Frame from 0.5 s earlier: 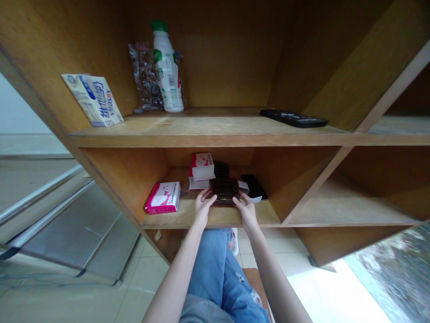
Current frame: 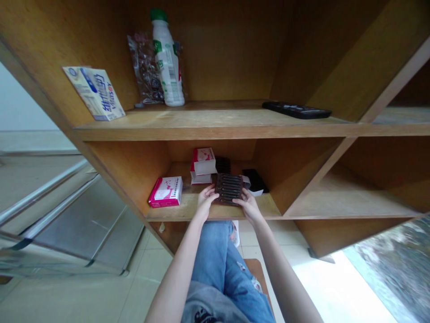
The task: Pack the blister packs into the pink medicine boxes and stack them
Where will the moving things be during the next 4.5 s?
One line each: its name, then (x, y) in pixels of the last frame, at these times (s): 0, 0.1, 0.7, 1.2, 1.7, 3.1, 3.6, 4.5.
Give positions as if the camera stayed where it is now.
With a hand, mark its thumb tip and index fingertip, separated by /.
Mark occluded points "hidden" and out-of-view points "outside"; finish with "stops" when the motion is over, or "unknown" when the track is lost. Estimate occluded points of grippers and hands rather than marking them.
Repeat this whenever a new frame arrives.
pink and white medicine box: (204, 160) (204, 160) (204, 160) (204, 160) (204, 160) (205, 161) (204, 171) (203, 171)
pink and white medicine box: (199, 177) (199, 177) (199, 177) (199, 177) (199, 177) (202, 177) (203, 189) (196, 189)
brown blister pack of vials: (228, 188) (228, 188) (228, 194) (230, 198) (225, 190) (235, 189) (235, 189) (229, 196)
left hand: (220, 194)/(216, 185) (219, 195)/(216, 185) (220, 201)/(216, 191) (218, 201)/(216, 193) (217, 190)/(213, 190) (213, 190)/(210, 186) (216, 205)/(213, 200) (225, 194)/(224, 190)
right hand: (232, 199)/(236, 189) (232, 200)/(237, 187) (231, 201)/(236, 189) (233, 203)/(237, 191) (233, 194)/(233, 194) (242, 192)/(240, 190) (243, 192)/(240, 190) (246, 194)/(250, 188)

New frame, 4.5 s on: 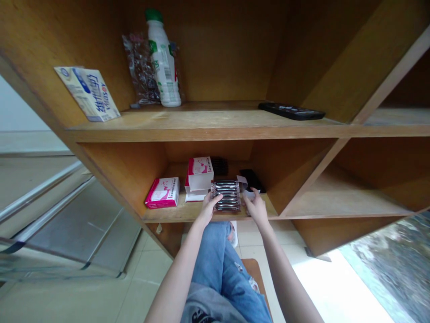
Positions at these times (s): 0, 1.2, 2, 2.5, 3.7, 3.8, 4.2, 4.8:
brown blister pack of vials: (226, 196) (224, 195) (225, 195) (226, 195) (229, 205) stops
folded white paper leaflet: (249, 195) (234, 213) (222, 203) (226, 205) (225, 212) (225, 212) (224, 213) (228, 213)
right hand: (243, 194)/(247, 188) (239, 223)/(239, 232) (226, 207)/(228, 203) (229, 205)/(231, 200) (229, 213)/(234, 207) (229, 213)/(233, 207) (227, 214)/(232, 207) (232, 213)/(232, 206)

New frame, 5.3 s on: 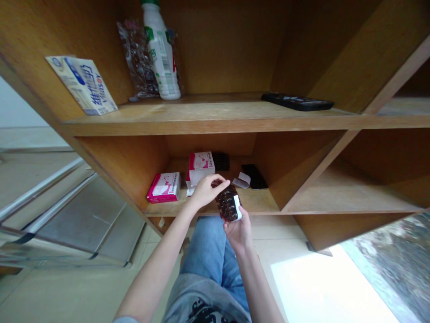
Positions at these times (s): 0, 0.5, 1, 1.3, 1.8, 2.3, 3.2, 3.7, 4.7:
brown blister pack of vials: (227, 201) (228, 204) (225, 199) (220, 198) (210, 194) (206, 188) (210, 183) (210, 181) (210, 185)
folded white paper leaflet: (237, 206) (226, 212) (225, 209) (223, 205) (216, 199) (216, 190) (210, 186) (211, 181) (210, 187)
left hand: (229, 181)/(227, 186) (226, 188)/(230, 186) (192, 177)/(184, 171) (193, 182)/(192, 178) (196, 187)/(192, 180) (198, 191)/(198, 185) (202, 192)/(194, 180) (204, 191)/(195, 181) (205, 182)/(199, 176)
right hand: (236, 205)/(228, 203) (229, 212)/(232, 204) (227, 209)/(227, 204) (225, 205)/(225, 200) (218, 198)/(215, 196) (217, 190)/(213, 191) (213, 185)/(216, 184) (213, 180)/(226, 179) (214, 187)/(219, 180)

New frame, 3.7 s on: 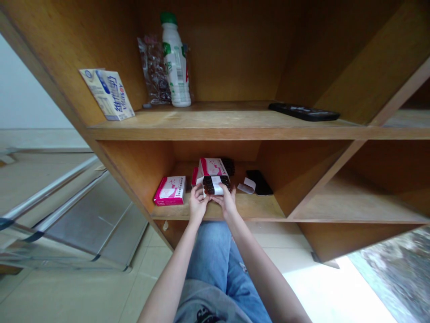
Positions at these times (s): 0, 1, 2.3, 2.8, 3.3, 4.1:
left hand: (210, 194)/(202, 184) (212, 185)/(205, 179) (219, 192)/(202, 179) (218, 193)/(201, 179) (212, 190)/(203, 182) (212, 196)/(200, 183)
right hand: (220, 184)/(232, 183) (221, 191)/(225, 184) (221, 192)/(225, 183) (220, 194)/(223, 184) (219, 193)/(222, 186) (217, 194)/(224, 188)

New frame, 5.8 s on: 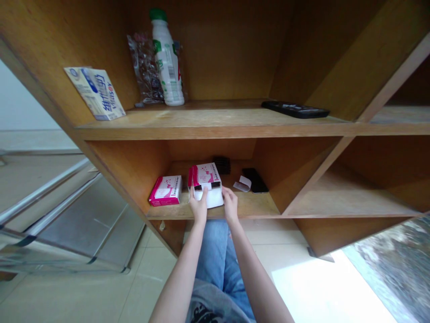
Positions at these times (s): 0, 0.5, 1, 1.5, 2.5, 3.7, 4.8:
pink and white medicine box: (206, 177) (209, 178) (204, 176) (208, 177) (209, 177) (208, 176) (162, 183)
right hand: (224, 189)/(219, 187) (222, 189)/(223, 189) (214, 200)/(217, 185) (219, 190)/(222, 186) (220, 186)/(224, 190) (220, 182)/(219, 176) (175, 199)/(177, 184)

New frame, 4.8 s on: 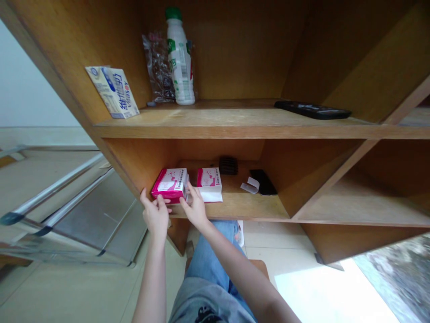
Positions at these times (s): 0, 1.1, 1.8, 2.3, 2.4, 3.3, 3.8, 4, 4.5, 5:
brown blister pack of vials: (228, 165) (228, 165) (230, 170) (235, 164) (238, 163) (236, 184) (238, 193) (237, 195) (239, 188) (237, 184)
left hand: (162, 195)/(149, 189) (221, 177)/(225, 162) (220, 169)/(220, 168) (228, 164)/(227, 162) (230, 164)/(225, 156) (233, 192)/(224, 175) (233, 199)/(229, 181) (231, 198)/(229, 181) (236, 198)/(228, 184) (233, 189)/(233, 190)
right hand: (184, 197)/(186, 182) (234, 168)/(234, 167) unknown

